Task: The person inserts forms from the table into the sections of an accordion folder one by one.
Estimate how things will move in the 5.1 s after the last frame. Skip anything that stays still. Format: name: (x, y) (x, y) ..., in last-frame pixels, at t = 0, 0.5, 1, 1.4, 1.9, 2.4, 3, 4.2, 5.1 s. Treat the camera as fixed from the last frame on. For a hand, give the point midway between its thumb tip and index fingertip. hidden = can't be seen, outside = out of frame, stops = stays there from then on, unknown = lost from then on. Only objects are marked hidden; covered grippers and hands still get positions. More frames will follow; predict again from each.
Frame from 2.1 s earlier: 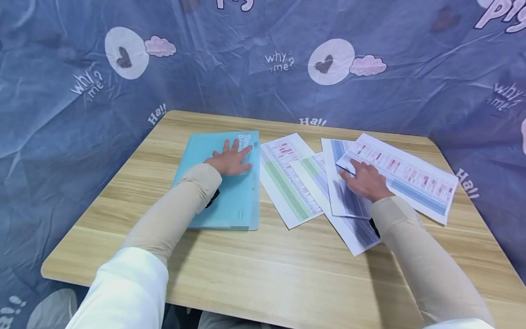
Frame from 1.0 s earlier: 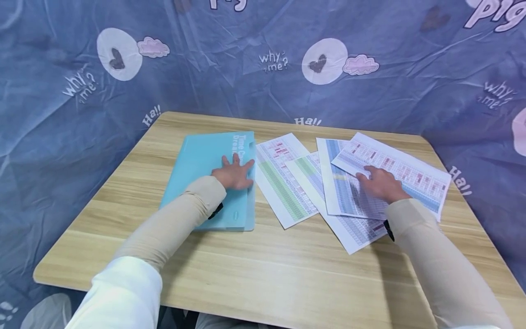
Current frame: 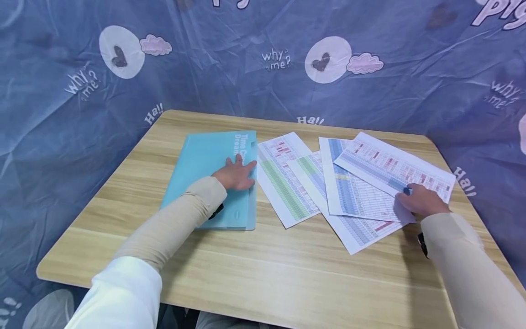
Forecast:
form with blue band and red cells: (396, 172) (395, 174) (397, 178) (396, 181) (392, 184) (388, 190) stops
form with blue band and yellow patch: (358, 184) (358, 184) (358, 184) (352, 182) (345, 180) (339, 180) (329, 177) stops
form with green and purple columns: (326, 196) (326, 196) (326, 196) (321, 194) (311, 188) (305, 180) stops
right hand: (415, 192) (411, 195) (405, 199) (395, 203) (381, 205) (371, 210) (426, 197) (435, 198) (430, 200)

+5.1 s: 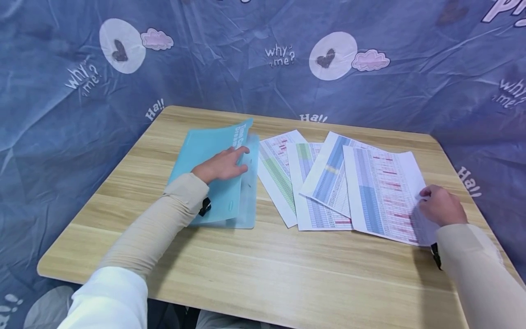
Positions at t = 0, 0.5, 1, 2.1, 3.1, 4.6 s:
form with blue band and red cells: (388, 192) (385, 189) (383, 185) (380, 176) (365, 166) (333, 157)
right hand: (435, 201) (429, 194) (428, 186) (428, 174) (414, 162) (381, 154)

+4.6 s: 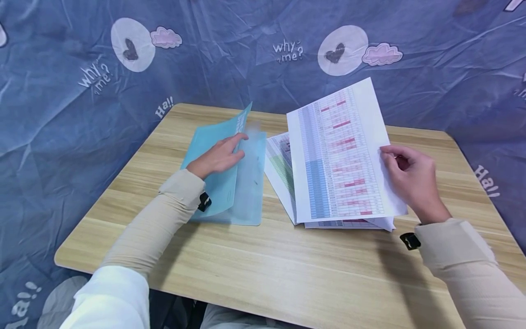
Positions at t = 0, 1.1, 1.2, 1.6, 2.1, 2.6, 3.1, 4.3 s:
form with blue band and red cells: (341, 154) (318, 164) (318, 163) (310, 161) (300, 160) (289, 160) (284, 161) (270, 159)
right hand: (392, 151) (363, 153) (361, 152) (353, 149) (342, 149) (328, 147) (321, 149) (306, 150)

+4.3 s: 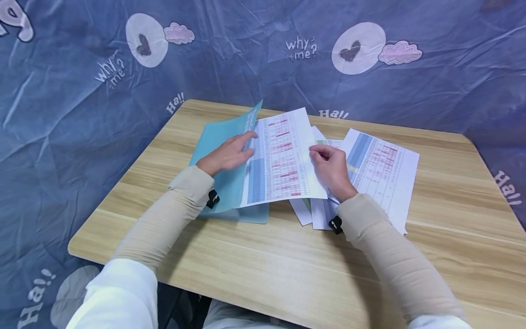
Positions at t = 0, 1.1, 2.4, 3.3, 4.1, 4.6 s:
form with blue band and red cells: (279, 158) (271, 160) (260, 159) (258, 165) (255, 166) (253, 166)
right hand: (317, 150) (304, 152) (286, 152) (273, 159) (263, 165) (259, 165)

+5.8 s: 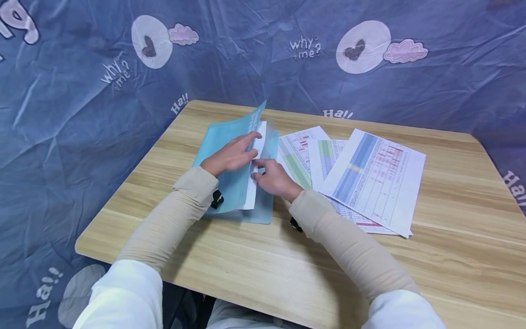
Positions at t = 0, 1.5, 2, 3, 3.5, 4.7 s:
left hand: (265, 143) (261, 139) (259, 138) (257, 136) stops
right hand: (256, 168) (294, 163) (333, 166) (391, 174) (419, 184) (427, 198)

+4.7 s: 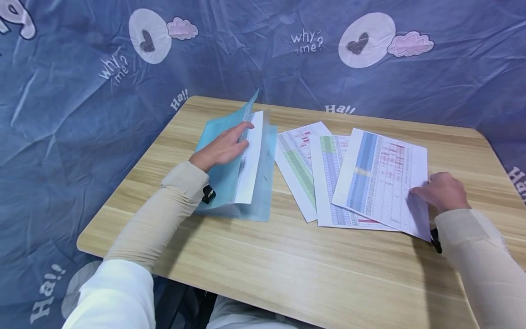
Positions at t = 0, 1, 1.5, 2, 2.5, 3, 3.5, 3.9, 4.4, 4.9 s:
form with blue band and yellow patch: (384, 180) (387, 182) (386, 183) (380, 179) (375, 170) (369, 161) (355, 163) (344, 165) (333, 165) (325, 164)
right hand: (431, 195) (437, 182) (437, 182) (426, 175) (422, 163) (417, 157) (403, 157) (391, 155) (378, 155) (367, 154)

